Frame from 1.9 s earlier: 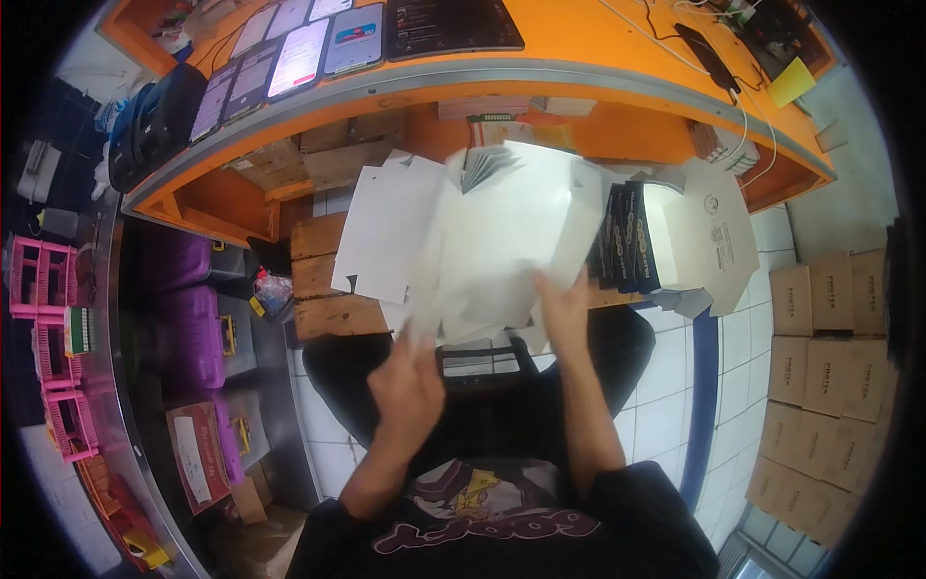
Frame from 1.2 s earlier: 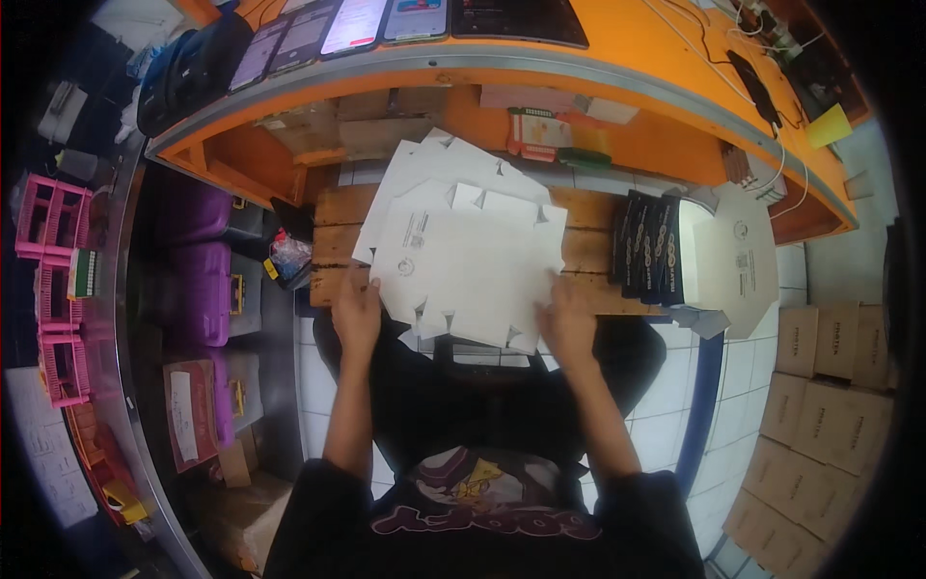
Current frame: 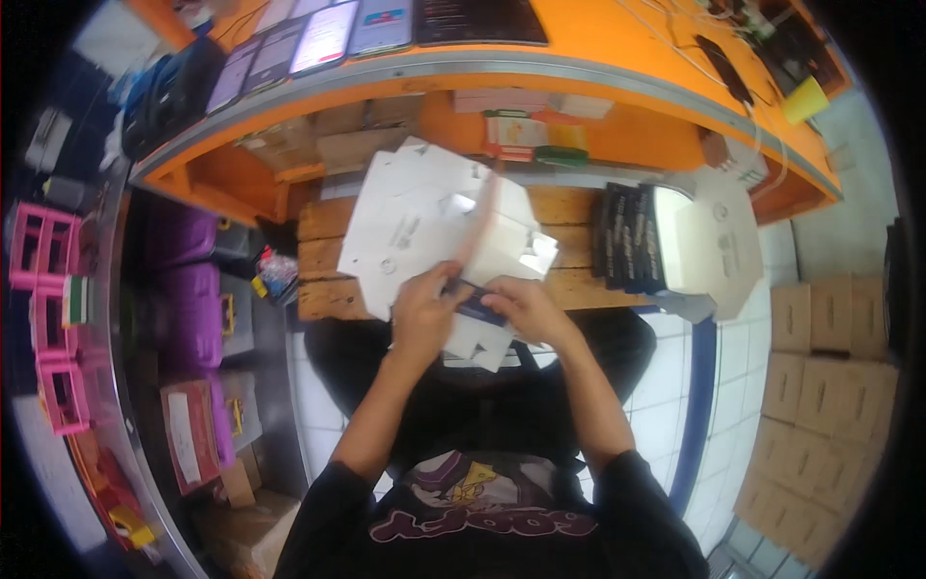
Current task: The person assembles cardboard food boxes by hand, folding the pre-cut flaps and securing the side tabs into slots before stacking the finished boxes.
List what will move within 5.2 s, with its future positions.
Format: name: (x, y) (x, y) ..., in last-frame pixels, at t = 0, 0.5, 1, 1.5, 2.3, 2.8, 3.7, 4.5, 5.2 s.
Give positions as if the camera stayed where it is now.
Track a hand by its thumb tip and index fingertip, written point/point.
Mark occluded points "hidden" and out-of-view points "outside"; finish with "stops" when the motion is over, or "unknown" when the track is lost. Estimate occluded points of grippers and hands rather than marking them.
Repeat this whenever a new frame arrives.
navy and orange cardboard food box, white inside: (492, 253) (530, 240) (503, 300) (486, 330) (483, 311) (470, 308) (496, 285) (734, 253) (708, 231)
left hand: (450, 295)/(462, 283) (473, 329)/(477, 304) (470, 352)/(460, 307) (459, 387)/(429, 315) (443, 357)/(437, 330) (420, 357)/(411, 349) (470, 359)/(466, 354) (496, 362)/(509, 343) (441, 362)/(440, 358)
right hand: (483, 301)/(482, 297) (488, 284)/(485, 279) (494, 283)/(468, 277) (446, 339)/(432, 331) (486, 397)/(467, 370) (479, 354)/(483, 352) (521, 350)/(524, 350) (697, 287)/(684, 269) (457, 354)/(457, 307)

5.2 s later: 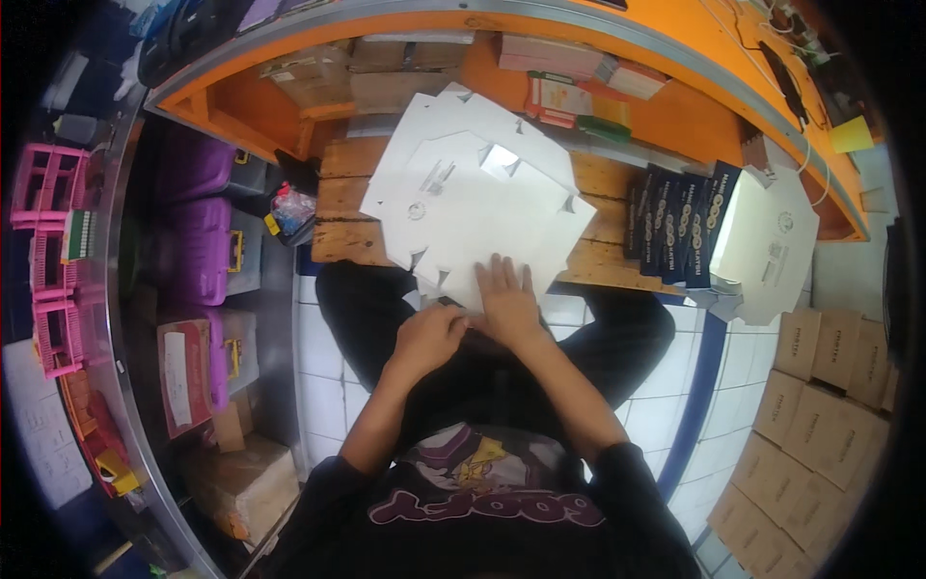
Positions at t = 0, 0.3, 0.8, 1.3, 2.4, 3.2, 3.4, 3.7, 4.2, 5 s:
navy and orange cardboard food box, white inside: (492, 224) (492, 224) (478, 230) (481, 235) (551, 263) (555, 268) (532, 266) (539, 259) (545, 259) (587, 237)
left hand: (462, 320)/(460, 316) (439, 326)/(440, 325) (442, 313)/(447, 308) (460, 255)/(456, 239) (521, 319)/(513, 273) (481, 332)/(494, 275) (463, 310)/(478, 283) (458, 324)/(470, 303) (473, 304)/(468, 293) (517, 325)/(520, 323)
right hand: (476, 315)/(484, 265) (485, 312)/(485, 278) (497, 295)/(502, 287) (520, 274)/(513, 270) (544, 271)/(523, 257) (526, 325)/(518, 256) (510, 357)/(494, 311) (522, 318)/(522, 317) (525, 323)/(526, 315) (555, 322)/(553, 307)

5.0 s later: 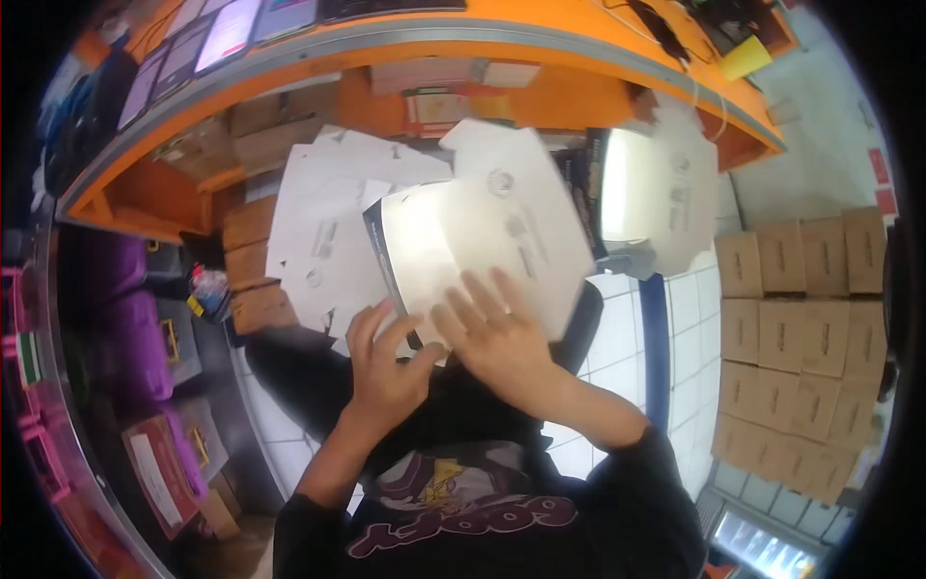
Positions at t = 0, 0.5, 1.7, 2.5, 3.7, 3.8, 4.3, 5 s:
navy and orange cardboard food box, white inside: (477, 246) (675, 202) (668, 195) stops
navy and orange cardboard food box, white inside: (344, 253) (344, 253) (344, 253) (392, 268) (400, 305) (392, 306) (416, 311) (408, 336)
left hand: (435, 347)/(436, 345) (460, 351)/(460, 328) (400, 346)/(399, 333) (360, 296)/(344, 271) (437, 403)/(426, 355) (433, 399)/(423, 354) (405, 386)/(391, 333) (427, 400)/(377, 302)
right hand: (471, 335)/(464, 321) (662, 264)/(656, 252) (441, 368)/(442, 336) (438, 307)/(432, 312) (460, 265)/(437, 254) (461, 267)/(429, 263) (437, 300)/(409, 299) (430, 333)/(405, 321)

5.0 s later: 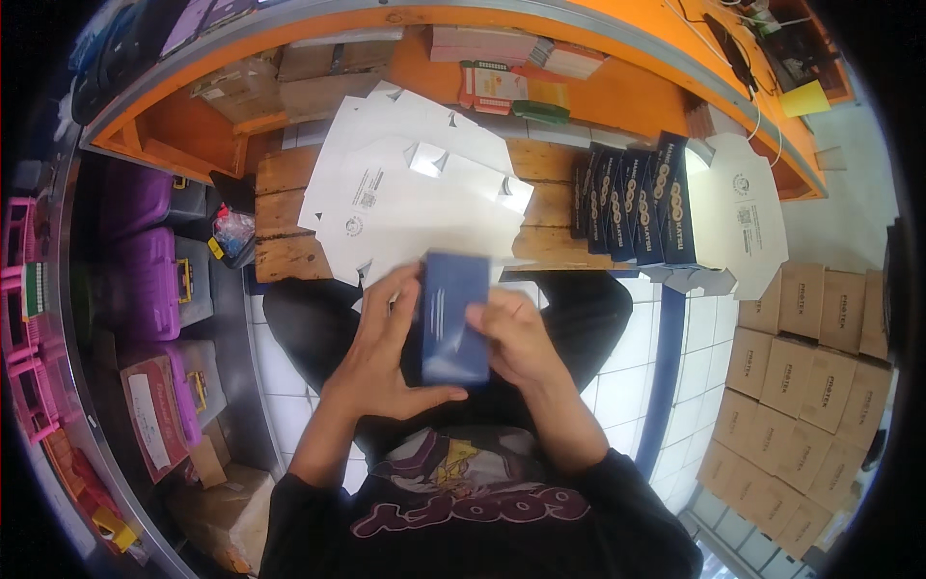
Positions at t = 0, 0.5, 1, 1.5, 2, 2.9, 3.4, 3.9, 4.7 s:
navy and orange cardboard food box, white inside: (718, 211) (718, 211) (718, 211) (718, 211) (718, 211) (718, 211) (718, 211) (718, 187) (407, 220)
navy and orange cardboard food box, white inside: (456, 311) (457, 275) (448, 260) (470, 270) (457, 268) (446, 269) (422, 228) (419, 228) (412, 231)
left hand: (452, 380)/(419, 270) (391, 325)/(416, 301) (384, 337)/(378, 321) (405, 337)/(404, 329) (395, 311)/(386, 303) (396, 279)/(365, 241) (370, 228)/(371, 218) (362, 252)/(366, 249) (361, 233)/(355, 221)
right hand: (468, 309)/(442, 293) (460, 366)/(437, 319) (470, 322)/(466, 317) (456, 338)/(459, 332) (512, 306)/(514, 304) (505, 284)/(513, 243) (650, 220)/(692, 206) (649, 268)/(646, 257) (467, 190)/(459, 189)

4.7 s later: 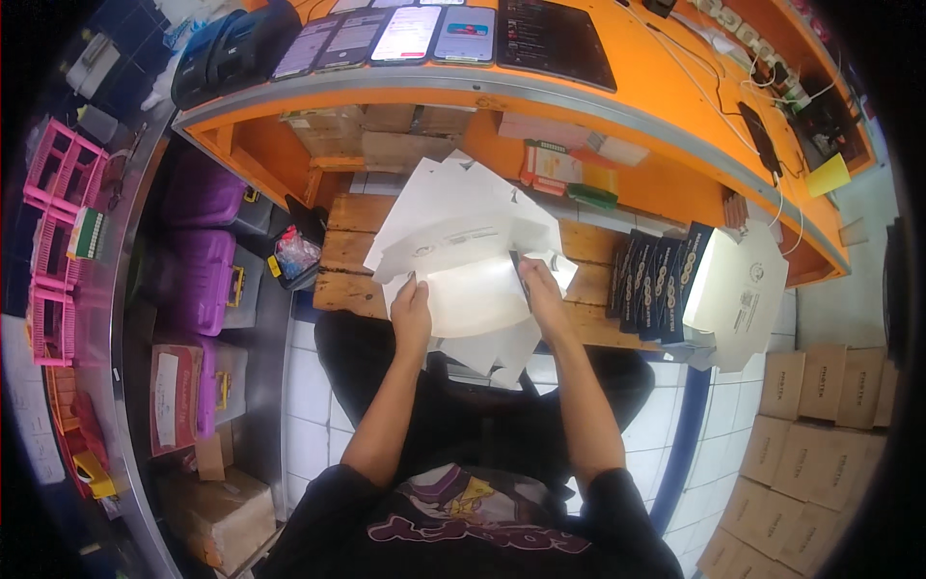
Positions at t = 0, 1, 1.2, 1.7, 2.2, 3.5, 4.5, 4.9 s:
navy and orange cardboard food box, white inside: (470, 281) (481, 294) (480, 295) (485, 302) (478, 282) (589, 331) (532, 328) (534, 344)
navy and orange cardboard food box, white inside: (470, 292) (478, 301) (477, 301) (482, 308) (482, 306) (434, 242) (444, 253) (444, 253)
left hand: (426, 284)/(422, 273) (426, 285)/(432, 277) (427, 288)/(433, 280) (433, 294)/(439, 281) (426, 285)/(426, 283) (398, 263)/(389, 260) (532, 338)/(526, 337) (548, 351)/(546, 344)
right hand: (525, 264)/(518, 262) (529, 257)/(523, 265) (530, 261)/(521, 273) (532, 266)/(524, 272) (524, 259)/(520, 267) (557, 378)/(611, 331) (525, 395)/(558, 358) (550, 398)/(587, 336)

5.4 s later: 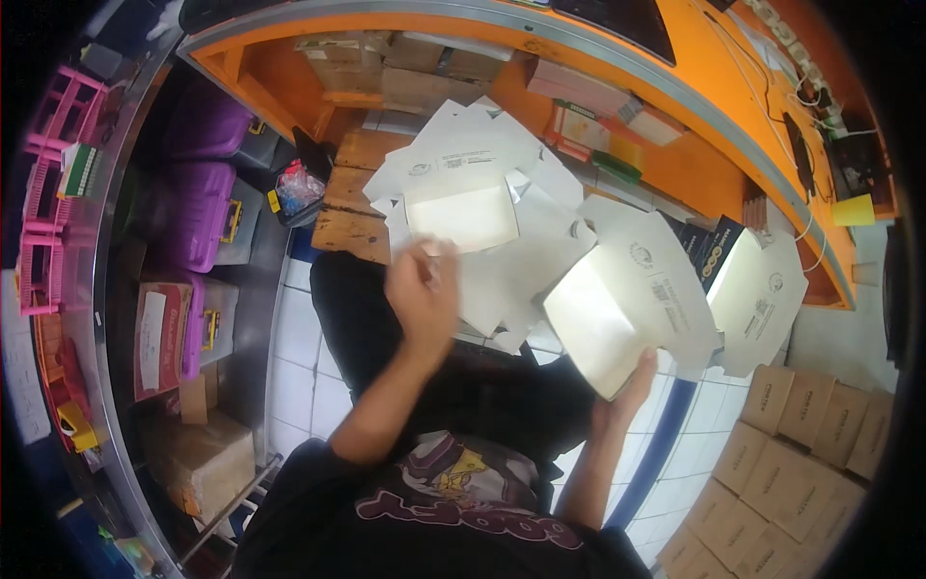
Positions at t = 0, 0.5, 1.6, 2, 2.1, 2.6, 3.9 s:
navy and orange cardboard food box, white inside: (625, 304) (534, 300) (497, 232) (494, 236) (495, 238) (499, 251) (492, 244)
navy and orange cardboard food box, white inside: (459, 200) (504, 224) (497, 243) (494, 245) (495, 247) (499, 258) (492, 254)
left hand: (448, 251)/(440, 247) (444, 236)/(441, 225) (445, 221)/(442, 209) (438, 218)/(449, 203) (436, 219)/(449, 203) (440, 228)/(448, 218) (440, 225)/(434, 232)
right hand: (652, 349)/(642, 328) (609, 287)/(597, 277) (555, 225)/(550, 218) (551, 232)/(548, 222) (550, 229)/(546, 222) (548, 219)/(537, 222) (544, 222)/(532, 223)

